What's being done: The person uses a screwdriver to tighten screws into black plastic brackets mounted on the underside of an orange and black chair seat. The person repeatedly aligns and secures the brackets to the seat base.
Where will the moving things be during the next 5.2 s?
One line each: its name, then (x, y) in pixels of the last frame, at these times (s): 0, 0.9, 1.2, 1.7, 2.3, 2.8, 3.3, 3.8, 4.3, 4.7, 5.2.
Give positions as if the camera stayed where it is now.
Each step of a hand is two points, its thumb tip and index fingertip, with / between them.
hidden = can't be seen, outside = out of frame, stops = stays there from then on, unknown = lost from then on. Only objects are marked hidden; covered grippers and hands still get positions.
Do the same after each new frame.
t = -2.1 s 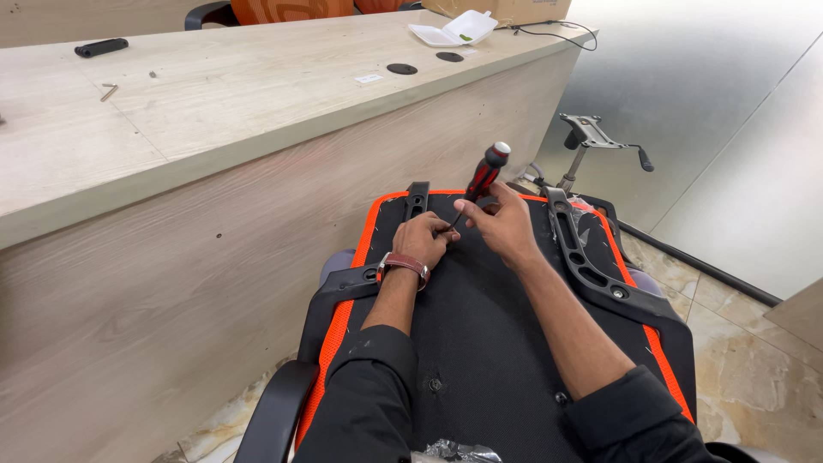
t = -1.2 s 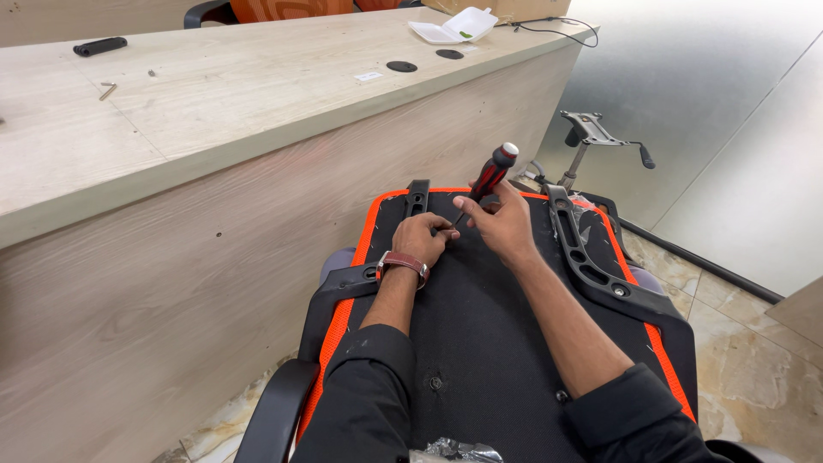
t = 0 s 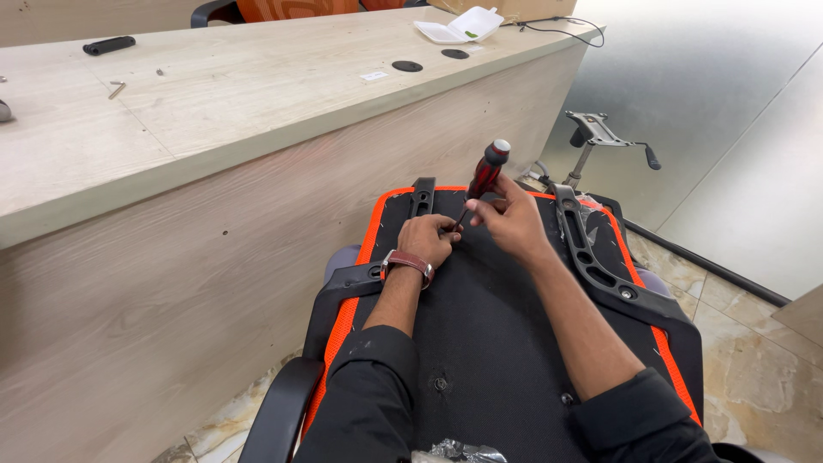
right hand: (470, 203)/(476, 172) (465, 205)/(467, 179) (460, 206)/(478, 204) (460, 208)/(473, 196) (462, 204)/(470, 186) (469, 205)/(473, 182) (466, 210)/(472, 183) (467, 207)/(473, 187) (465, 210)/(477, 192) (467, 210)/(478, 198) (466, 208)/(476, 191)

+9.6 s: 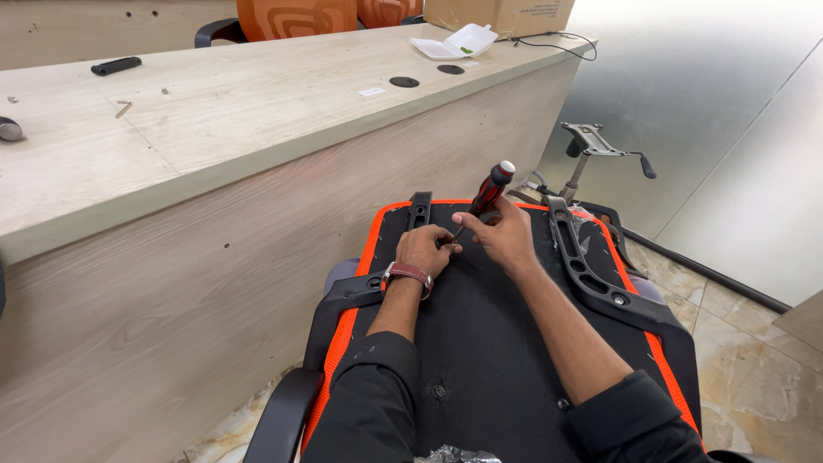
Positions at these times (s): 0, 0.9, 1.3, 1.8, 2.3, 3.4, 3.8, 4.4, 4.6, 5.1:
red and black screwdriver: (485, 197) (468, 199) (480, 196) (477, 194) (474, 194) (478, 192) (475, 194) (473, 197) (483, 198) (483, 199)
right hand: (459, 220)/(475, 212) (451, 223)/(461, 206) (464, 217)/(467, 197) (460, 214)/(466, 194) (461, 215)/(466, 191) (461, 214)/(471, 198) (461, 215)/(465, 190) (455, 220)/(467, 205) (458, 216)/(470, 197) (460, 217)/(470, 199)

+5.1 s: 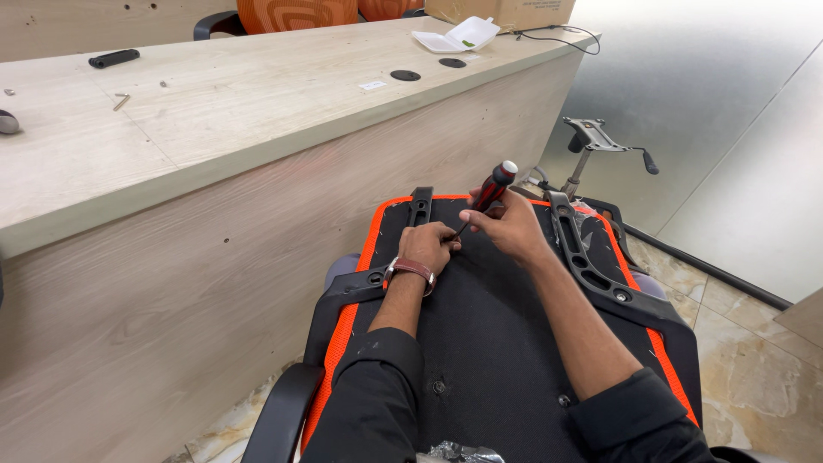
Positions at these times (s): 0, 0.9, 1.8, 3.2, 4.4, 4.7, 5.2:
right hand: (463, 214)/(473, 195) (461, 219)/(474, 210) (461, 215)/(478, 201) (460, 216)/(473, 207) (465, 214)/(479, 181) (462, 214)/(486, 208) (462, 212)/(483, 196)

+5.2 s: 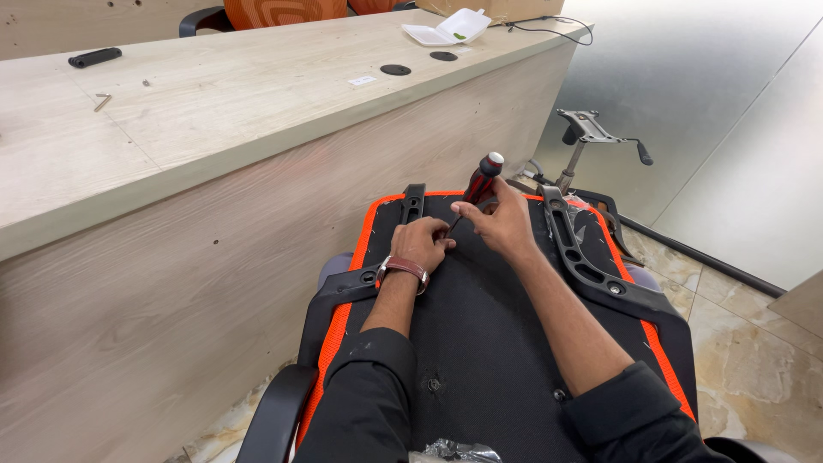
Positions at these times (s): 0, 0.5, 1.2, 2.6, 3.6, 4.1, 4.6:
red and black screwdriver: (476, 188) (465, 187) (464, 187) (487, 255) (480, 282) (456, 290) (464, 298)
left hand: (451, 243)/(446, 236) (449, 241)/(449, 238) (455, 239)/(448, 237) (459, 363)/(456, 343) (449, 374)/(449, 366) (444, 384)/(436, 371) (442, 386)/(436, 374)
right hand: (454, 207)/(476, 191) (454, 212)/(466, 187) (451, 209)/(459, 193) (478, 278)/(477, 252) (470, 308)/(469, 278) (453, 319)/(448, 287) (455, 330)/(453, 300)

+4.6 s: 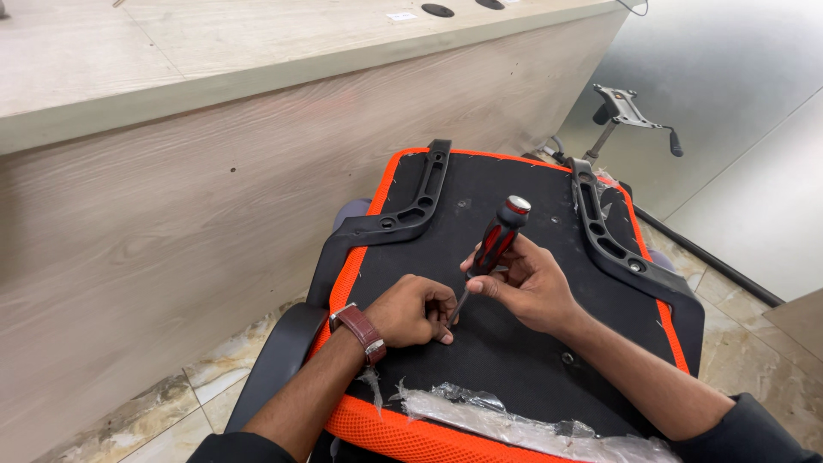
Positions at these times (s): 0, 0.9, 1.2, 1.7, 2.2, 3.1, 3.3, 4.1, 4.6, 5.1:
right hand: (474, 287)/(476, 258) (479, 299)/(473, 268) (480, 301)/(472, 270) (486, 298)/(480, 266) (482, 296)/(475, 263) (476, 299)/(464, 259) (481, 296)/(469, 252) (488, 296)/(473, 260) (488, 291)/(472, 255) (491, 299)/(474, 261)

